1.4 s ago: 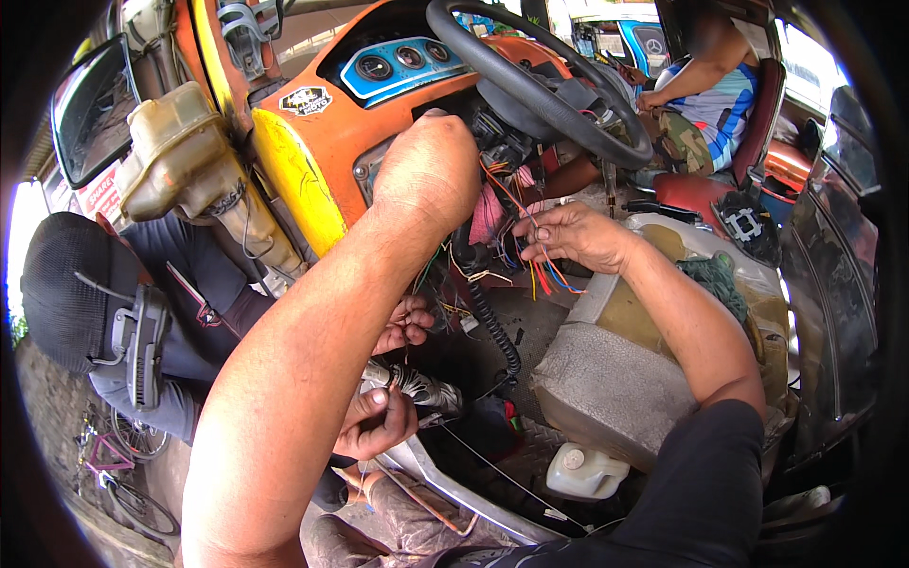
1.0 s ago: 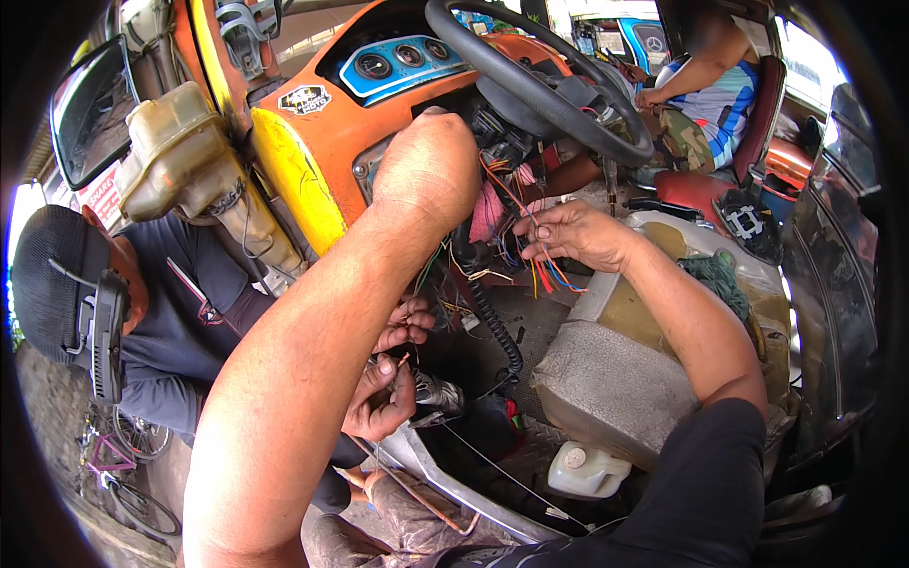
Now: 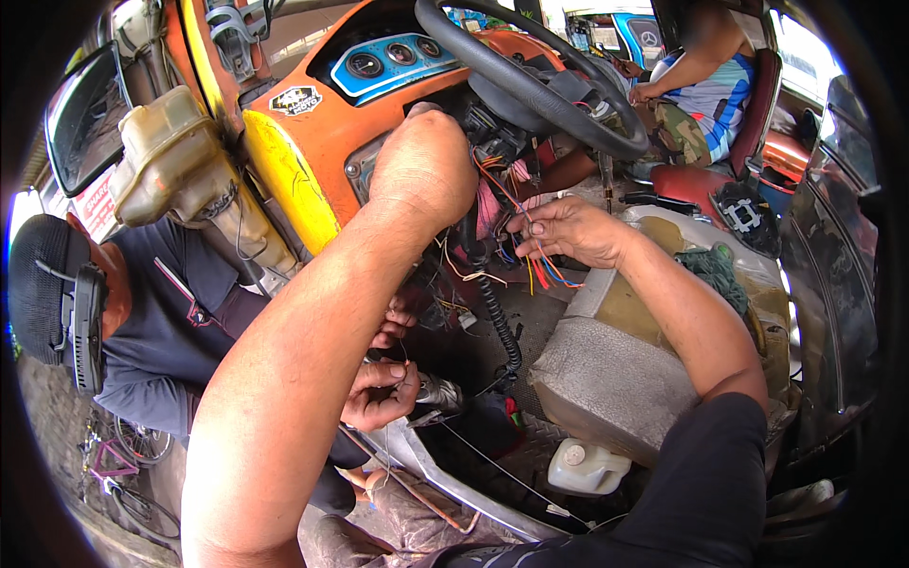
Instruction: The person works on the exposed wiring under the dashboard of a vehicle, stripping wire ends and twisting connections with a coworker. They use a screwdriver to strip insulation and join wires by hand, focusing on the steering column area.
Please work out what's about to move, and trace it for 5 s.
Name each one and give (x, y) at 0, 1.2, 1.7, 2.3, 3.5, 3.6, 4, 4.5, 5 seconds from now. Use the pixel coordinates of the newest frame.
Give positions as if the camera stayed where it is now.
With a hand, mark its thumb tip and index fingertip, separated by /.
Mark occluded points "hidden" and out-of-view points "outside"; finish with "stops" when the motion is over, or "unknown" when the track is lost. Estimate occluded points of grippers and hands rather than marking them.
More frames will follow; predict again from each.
black test light with coiled cord: (470, 248) (464, 245) (490, 228) (517, 321) (532, 297) (529, 296) (527, 300) stops
left hand: (443, 163)/(436, 147) (444, 152)/(442, 137) (463, 163)/(458, 173) (501, 258)/(510, 259) (521, 219)/(535, 230) (520, 221)/(535, 230) (520, 226)/(533, 233) stops
right hand: (530, 228)/(512, 228) (516, 229)/(509, 235) (522, 222)/(510, 223) (538, 226)/(536, 233) (439, 143)/(448, 125) (449, 144)/(451, 126) (460, 144)/(438, 128) (468, 143)/(455, 125) (460, 143)/(443, 126)

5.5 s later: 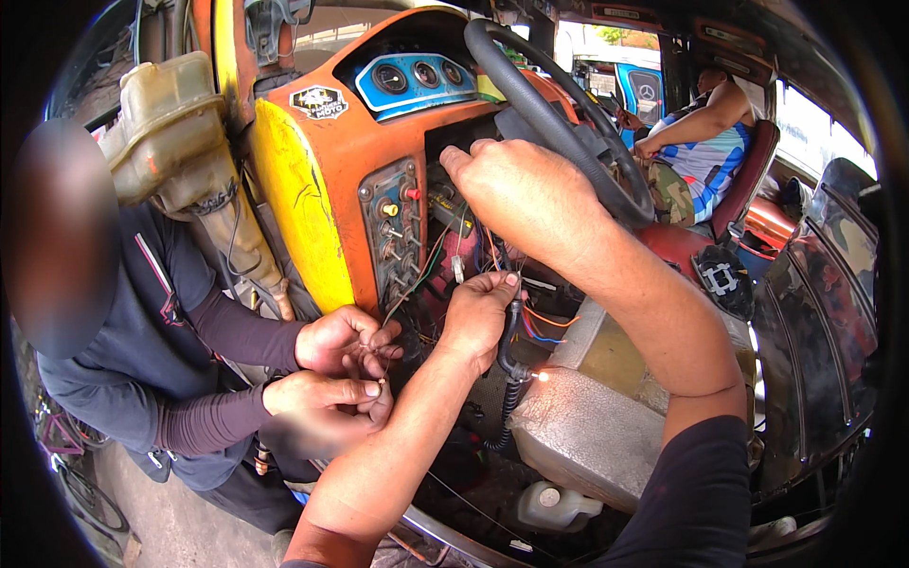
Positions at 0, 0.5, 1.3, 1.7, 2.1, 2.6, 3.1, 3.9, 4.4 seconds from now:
right hand: (485, 185)/(471, 163) (485, 179)/(479, 157) (470, 186)/(481, 165) (480, 181)/(476, 162) (480, 182)/(473, 166) (479, 189)/(466, 173) (480, 183)/(472, 166) (475, 181)/(472, 175) (516, 257)/(520, 247)

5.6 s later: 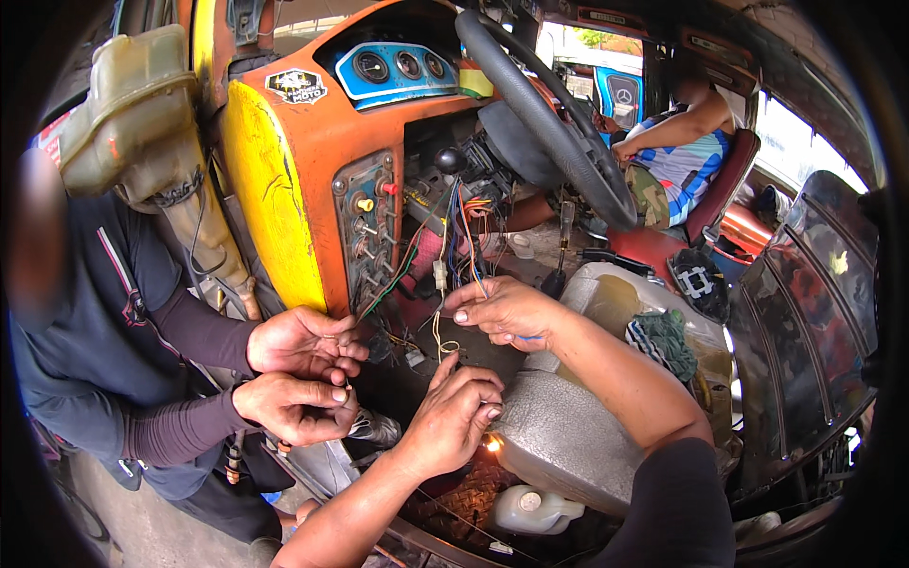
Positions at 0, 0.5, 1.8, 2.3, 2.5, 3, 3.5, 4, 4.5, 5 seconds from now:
bundle of multicolored wires: (472, 270) (466, 272) (471, 261) (477, 263) (490, 265) (481, 270) (474, 277) (474, 279) (470, 275) (468, 268)
black test light with coiled cord: (486, 423) (478, 427) (450, 389) hidden hidden hidden hidden hidden hidden hidden
left hand: (495, 406)/(495, 400) (506, 392)/(507, 382) (448, 370)/(446, 371) (487, 430)/(476, 402) (507, 372)/(495, 371) (464, 308)/(457, 309) (472, 308)/(481, 308) (472, 312)/(475, 312) (466, 310)/(473, 311) (472, 314)/(480, 314)
right hand: (454, 314)/(449, 308) (448, 341)/(449, 334) (477, 302)/(482, 303) (488, 308)/(494, 310) (496, 307)/(503, 315) (475, 322)/(479, 329) (476, 349)/(488, 359) (466, 367)/(473, 376) (484, 370)/(501, 372) (466, 280)/(459, 284)

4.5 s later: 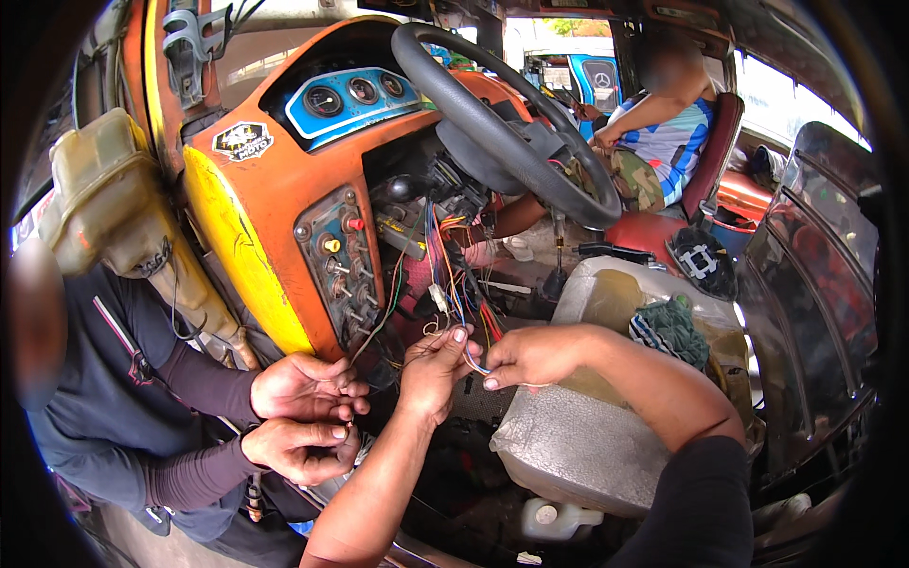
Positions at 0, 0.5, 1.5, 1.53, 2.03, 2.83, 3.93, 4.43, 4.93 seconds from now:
bundle of multicolored wires: (459, 294) (456, 287) (463, 290) (461, 283) (459, 286) (464, 287) (478, 300) (476, 306) (470, 291)
yellow-handled pliers: hidden hidden hidden hidden hidden hidden (706, 379) (706, 379) (644, 347)
green striped rag: (670, 331) (670, 331) (670, 331) (670, 331) (670, 331) (670, 331) (670, 331) (669, 335) (693, 315)
left hand: (459, 329)/(468, 329) (466, 333)/(476, 331) (510, 370)/(497, 368) (510, 378)/(497, 368) (464, 352)/(454, 332) (467, 348)/(482, 325) (468, 337)/(474, 327) (464, 333)/(465, 324) (471, 326)/(471, 317)
right hand: (485, 388)/(504, 387) (455, 299)/(450, 304) (475, 341)/(477, 338) (476, 339)/(478, 336) (473, 338)/(475, 344) (500, 363)/(492, 370) (618, 289)/(630, 286) (693, 371)/(706, 339) (719, 332)/(720, 293)

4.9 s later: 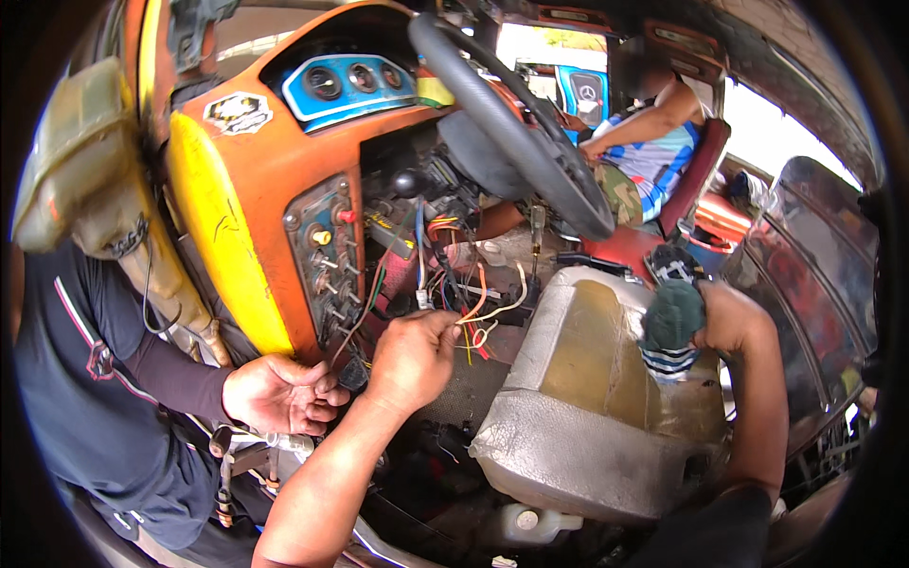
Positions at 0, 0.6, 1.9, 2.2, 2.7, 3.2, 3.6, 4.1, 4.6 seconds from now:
bundle of multicolored wires: (454, 294) (451, 287) (456, 290) (450, 286) (449, 284) (447, 277) (445, 277) (448, 279) (443, 269)
yellow-handled pliers: (625, 358) (535, 309) (540, 302) (543, 313) (501, 331) (504, 327) stops
left hand: (454, 330)/(454, 321) (448, 321)/(449, 321) (462, 320)/(461, 317) (454, 322)/(450, 316) (458, 316)/(453, 313) (464, 313)/(458, 308) (465, 311)/(464, 307) (475, 311)/(469, 318) (490, 326)/(461, 323)
right hand: (695, 346)/(697, 309) (532, 352)/(546, 333) (527, 325)/(547, 332) (540, 345)/(551, 329) (507, 357)/(525, 354) (502, 352)/(521, 349) (504, 355)/(521, 356) (511, 349)/(525, 343) (502, 348)/(519, 360)

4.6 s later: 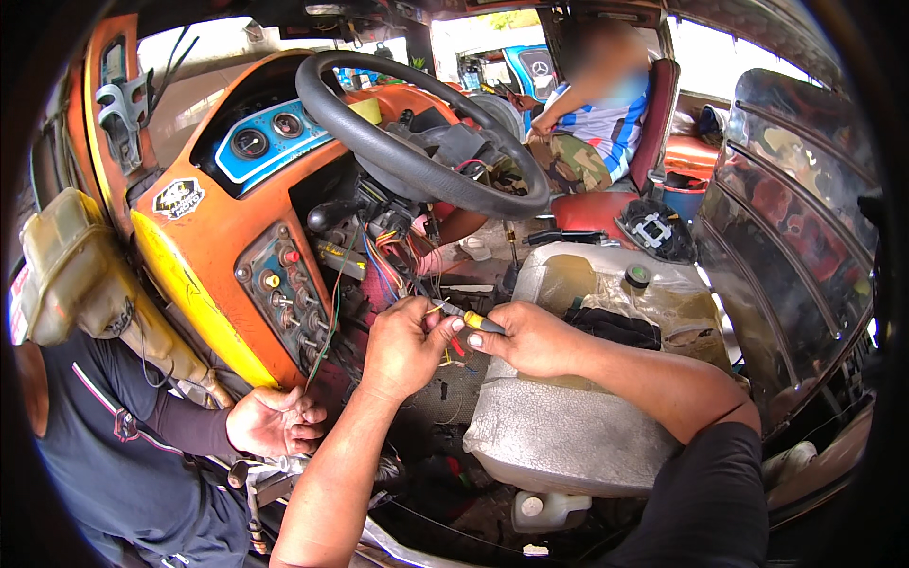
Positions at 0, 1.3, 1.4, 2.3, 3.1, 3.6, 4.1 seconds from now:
left hand: (455, 324)/(427, 328) (460, 322)/(425, 328) (461, 322)/(425, 328) (433, 310)/(442, 305) (438, 309)/(432, 304) (459, 325)/(436, 330) (457, 316)/(423, 327)
right hand: (469, 343)/(492, 351) (466, 342)/(485, 355) (468, 341)/(486, 356) (491, 340)/(503, 333) (478, 344)/(501, 357) (479, 340)/(501, 343) (470, 335)/(485, 350)

